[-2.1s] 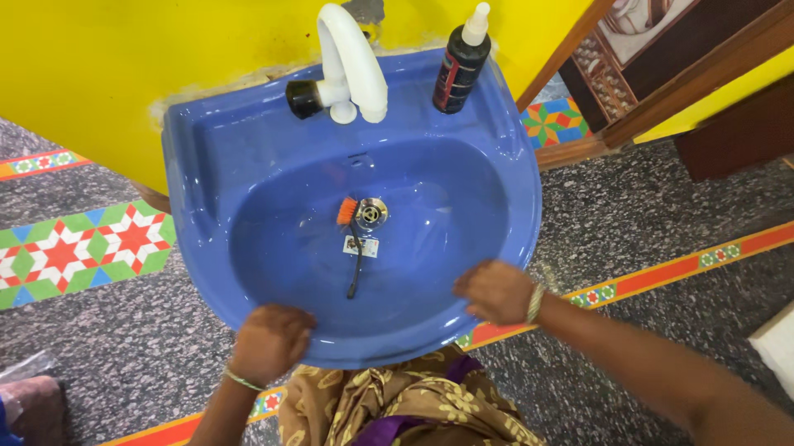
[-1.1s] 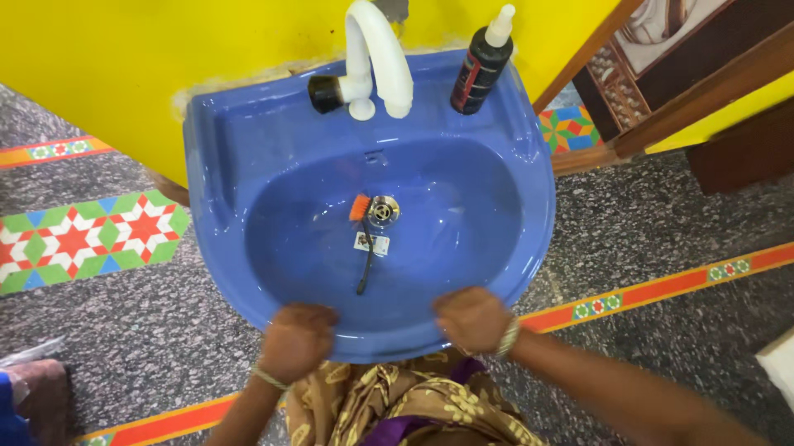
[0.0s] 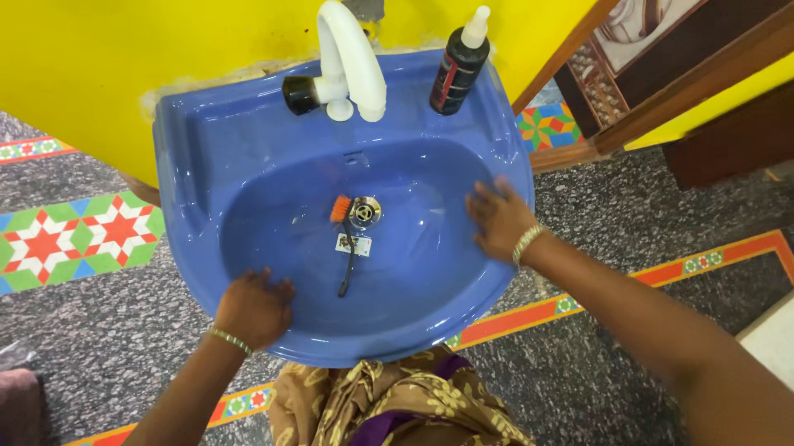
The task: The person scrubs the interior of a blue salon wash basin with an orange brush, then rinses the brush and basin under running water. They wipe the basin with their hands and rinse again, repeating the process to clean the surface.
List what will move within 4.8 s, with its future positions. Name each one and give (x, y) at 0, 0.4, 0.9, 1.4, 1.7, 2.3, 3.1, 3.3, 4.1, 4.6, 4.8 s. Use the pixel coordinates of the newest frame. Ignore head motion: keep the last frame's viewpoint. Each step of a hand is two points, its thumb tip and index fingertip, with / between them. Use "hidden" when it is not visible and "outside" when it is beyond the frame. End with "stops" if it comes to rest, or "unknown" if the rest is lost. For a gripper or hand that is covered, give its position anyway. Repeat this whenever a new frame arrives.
left hand: (288, 303)/(287, 280) (371, 316)/(347, 294) (322, 272)/(301, 238) (331, 231)/(312, 196) (349, 257)/(327, 225) (269, 293)/(238, 257) (257, 269)/(173, 259) (279, 299)/(196, 301) (268, 295)/(214, 307) (195, 158)/(154, 168) (210, 145)/(147, 123)
right hand: (471, 244)/(466, 216) (385, 311)/(394, 282) (431, 227)/(431, 189) (404, 211)/(397, 180) (383, 260)/(375, 229) (483, 226)/(494, 185) (496, 176)/(528, 144) (496, 238)/(531, 210) (501, 216)/(533, 193) (480, 110)/(507, 72) (472, 90)/(493, 38)

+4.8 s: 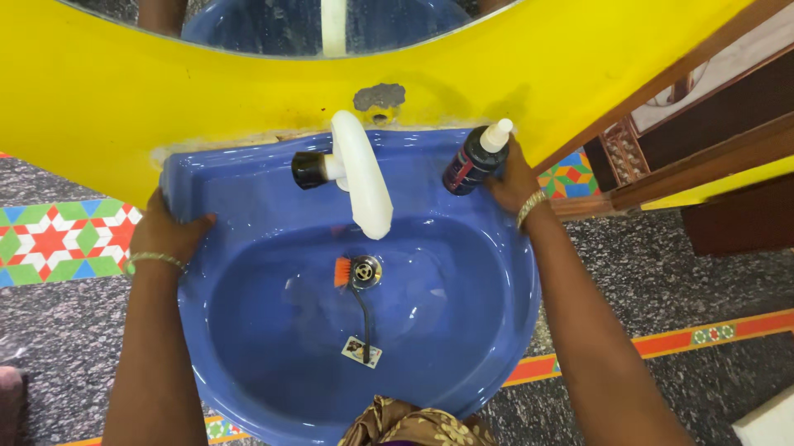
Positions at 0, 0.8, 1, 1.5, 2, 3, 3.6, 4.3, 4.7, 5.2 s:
left hand: (213, 217)/(153, 191) (209, 253)/(170, 256) (223, 317)/(169, 299) (355, 408)/(347, 395) (305, 386)/(278, 345) (342, 299)/(339, 265) (330, 353)/(302, 319) (284, 385)/(274, 344) (367, 402)/(358, 375) (276, 375)/(276, 350)
right hand: (482, 178)/(508, 133) (494, 236)/(525, 214) (495, 293)/(506, 253) (376, 406)/(375, 383) (444, 348)/(451, 304) (375, 290)/(359, 267) (425, 333)/(428, 290) (447, 364)/(454, 329) (381, 414)/(377, 383) (399, 420)/(383, 392)

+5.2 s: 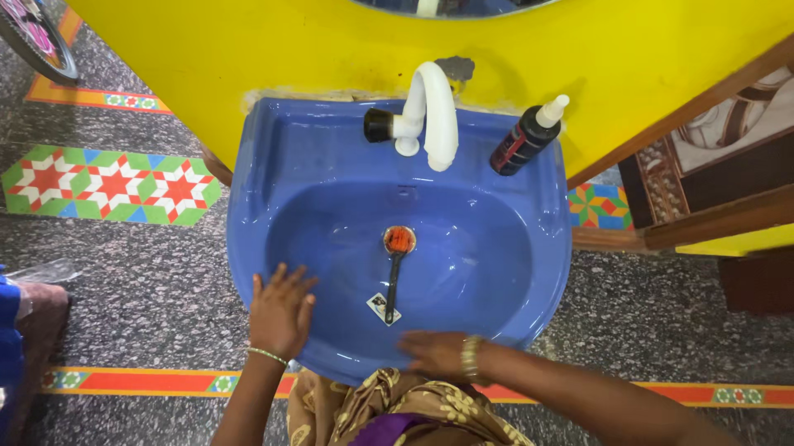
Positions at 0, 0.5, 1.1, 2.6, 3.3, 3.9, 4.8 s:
black spray bottle with white cap: (526, 139) (526, 139) (526, 139) (526, 139) (529, 142) (530, 154) (530, 154)
left hand: (311, 295)/(313, 276) (170, 267)/(221, 232) (278, 251)/(238, 222) (271, 253)/(236, 223) (266, 257)/(233, 226) stops
right hand: (411, 368)/(398, 343) (259, 305)/(255, 259) (325, 203)/(339, 160) (323, 209)/(338, 163) (477, 226)/(490, 186) (501, 250)/(536, 213) (399, 370)/(392, 342)

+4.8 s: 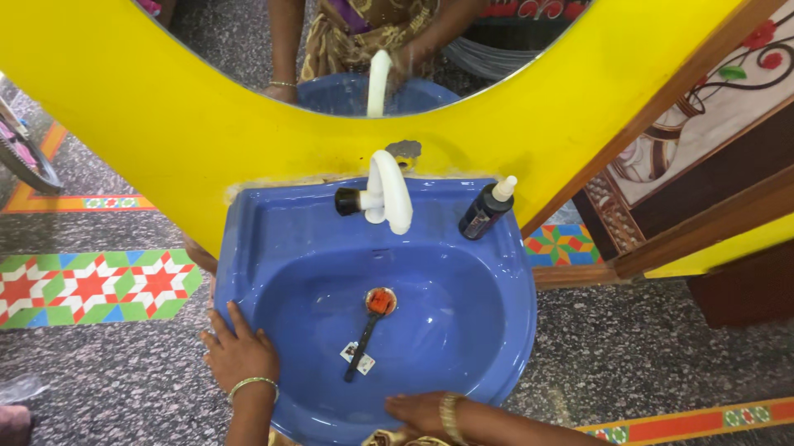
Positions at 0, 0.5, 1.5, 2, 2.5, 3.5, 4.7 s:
left hand: (259, 331)/(226, 304) (265, 331)/(232, 304) (322, 257)/(285, 230) (358, 181)/(355, 188) (347, 178)/(352, 199) (382, 242)/(390, 244) (381, 261)/(379, 245)
right hand: (401, 433)/(391, 405) (318, 442)/(325, 394) (429, 372)/(429, 360) (428, 361)/(430, 358) (428, 341)/(420, 345) (402, 234)/(396, 238) (395, 230)/(391, 239)

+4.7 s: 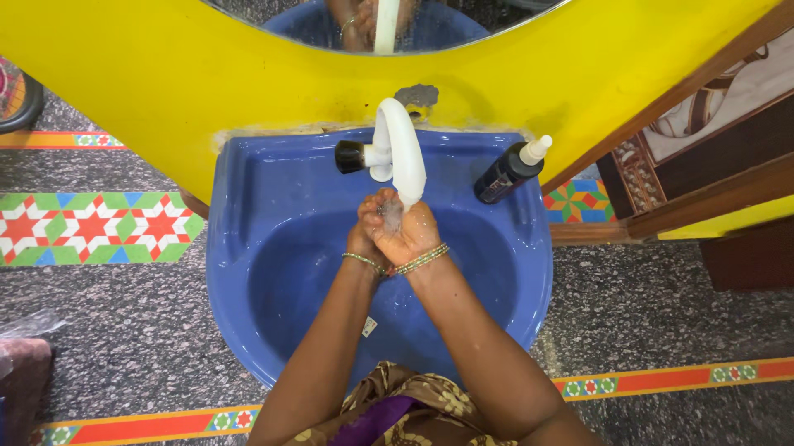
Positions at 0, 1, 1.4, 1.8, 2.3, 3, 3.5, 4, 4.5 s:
left hand: (380, 223)/(378, 205) (384, 216)/(390, 204) (396, 218)/(410, 216) (401, 215)/(417, 216) (372, 219)/(384, 217) (361, 237)/(357, 201) (292, 231)/(284, 191) (279, 338)/(264, 301) (351, 415)/(355, 381)
right hand: (396, 191)/(391, 201) (394, 199)/(393, 205) (455, 204)/(450, 205) (521, 277)/(517, 275) (414, 227)/(404, 228) (408, 199)/(405, 203) (373, 226)/(360, 229) (396, 210)/(392, 214) (392, 289)/(392, 301)

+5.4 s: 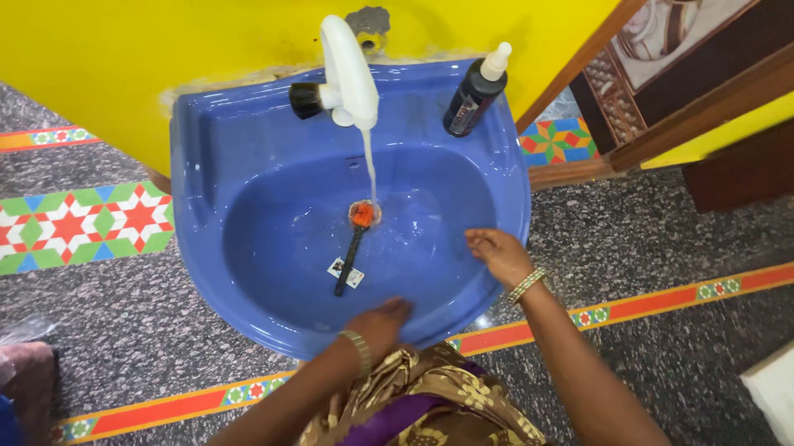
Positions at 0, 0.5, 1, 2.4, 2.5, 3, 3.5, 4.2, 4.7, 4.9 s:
orange brush with black handle: (355, 244) (355, 244) (355, 244) (356, 238) (354, 238) (404, 235) (400, 212) (449, 211) (507, 264) (501, 267)
left hand: (407, 341)/(415, 296) (264, 313)/(264, 282) (312, 310)/(291, 284) (380, 232)/(385, 214) (363, 231)/(365, 212) (411, 236)/(408, 209) (333, 186)/(346, 181) (387, 174)/(399, 174) (508, 265)/(503, 234) (476, 323)/(464, 273)
right hand: (472, 238)/(463, 236) (371, 163)/(366, 163) (366, 141)/(366, 147) (447, 226)/(436, 231) (434, 224)/(424, 227) (404, 208)/(400, 214) (395, 185)/(383, 191) (425, 187)/(427, 203) (496, 246)/(499, 259) (486, 249)/(483, 260)

